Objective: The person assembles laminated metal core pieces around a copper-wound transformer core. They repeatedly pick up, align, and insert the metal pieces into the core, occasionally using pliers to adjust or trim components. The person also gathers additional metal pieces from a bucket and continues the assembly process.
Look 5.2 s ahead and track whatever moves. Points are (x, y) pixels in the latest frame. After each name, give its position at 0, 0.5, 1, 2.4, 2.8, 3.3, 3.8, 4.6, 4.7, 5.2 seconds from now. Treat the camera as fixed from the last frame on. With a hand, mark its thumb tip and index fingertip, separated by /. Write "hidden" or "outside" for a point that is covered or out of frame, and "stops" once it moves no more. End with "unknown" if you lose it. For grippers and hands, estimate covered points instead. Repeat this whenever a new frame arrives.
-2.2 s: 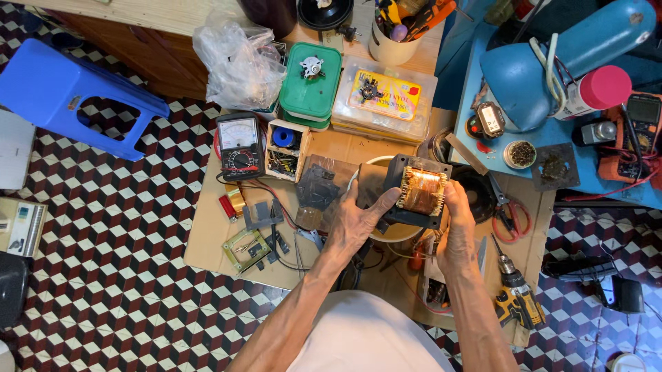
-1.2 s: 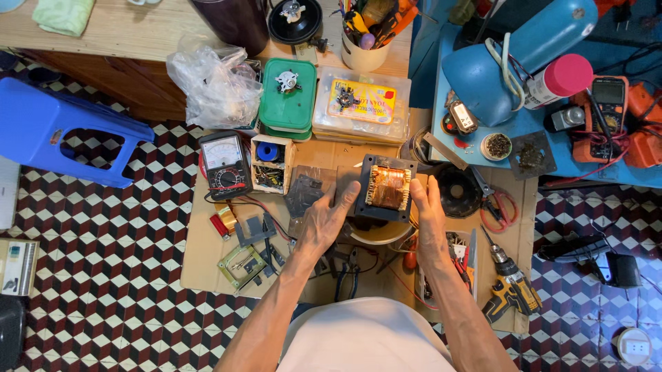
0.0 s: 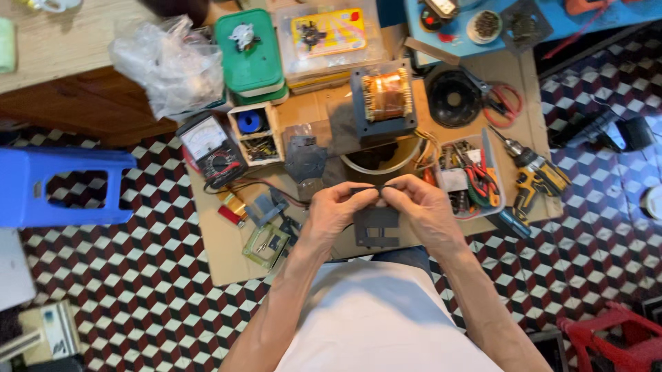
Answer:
E-shaped metal lamination: (376, 221) (390, 218) (498, 190) (517, 93) (488, 105) (487, 104) (484, 104) (487, 100) (486, 100) (497, 99)
red and black handled snips: (478, 181) (478, 181) (482, 173) (609, 162) (532, 151) (527, 146) (520, 147) stops
left hand: (367, 191)/(372, 189) (379, 189)/(384, 187) (473, 168)/(473, 162) (520, 122)/(517, 119) (500, 123)/(497, 123) (497, 127)/(495, 127) (492, 129)/(491, 131) (491, 125)/(490, 123) (492, 125)/(491, 123) (498, 128)/(497, 129)
right hand: (385, 189)/(378, 190) (467, 184)/(475, 177) (481, 176)/(492, 169) (602, 159)/(571, 160) (533, 163)/(529, 158) (535, 161)/(526, 157) (524, 160)/(524, 160) stops

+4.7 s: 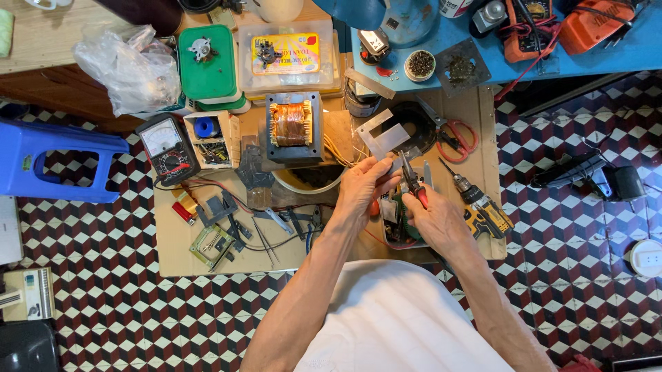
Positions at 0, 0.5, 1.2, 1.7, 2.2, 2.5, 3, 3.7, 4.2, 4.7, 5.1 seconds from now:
E-shaped metal lamination: (384, 135) (392, 135) (396, 161) (398, 196) (395, 208) (392, 202) (391, 191) (367, 216) (311, 213) (243, 143) (247, 142)
red and black handled snips: (413, 183) (415, 184) (418, 215) stops
left hand: (386, 160)/(392, 158) (390, 164)/(395, 164) (383, 165)/(387, 167) (371, 184)/(371, 182) (378, 186)/(386, 185) (377, 193)/(387, 184) (374, 202)/(376, 192) (346, 196)/(358, 188) (287, 202)/(300, 192) (219, 131)/(235, 128) (227, 130)/(242, 125)
right hand: (405, 196)/(411, 202) (407, 195)/(415, 199) (419, 201)/(426, 185) (416, 179)/(415, 175) (405, 172)/(398, 179) (409, 175)/(402, 178) (406, 195)/(403, 183) (376, 183)/(369, 183) (324, 180)/(321, 180) (318, 141)/(326, 131) (316, 134)/(322, 122)

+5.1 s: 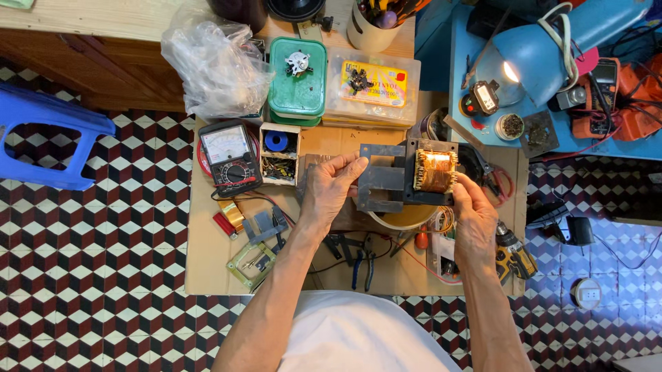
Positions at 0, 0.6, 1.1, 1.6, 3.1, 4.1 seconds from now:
copper-wound transformer: (432, 172) (432, 173) (421, 167) (415, 164) (412, 161) (416, 166)
E-shaped metal lamination: (381, 178) (383, 180) (385, 175) (389, 167) (392, 158) (395, 161)
left hand: (364, 162)/(368, 156) (367, 163)/(372, 161) (366, 158)/(372, 158) (374, 152)/(376, 149) (386, 160)/(377, 149) (397, 159)/(376, 145)
right hand: (460, 186)/(454, 172) (430, 206)/(438, 154) (419, 195)/(423, 144) (418, 194)/(421, 143) (423, 188)/(422, 139) (420, 193)/(424, 141)

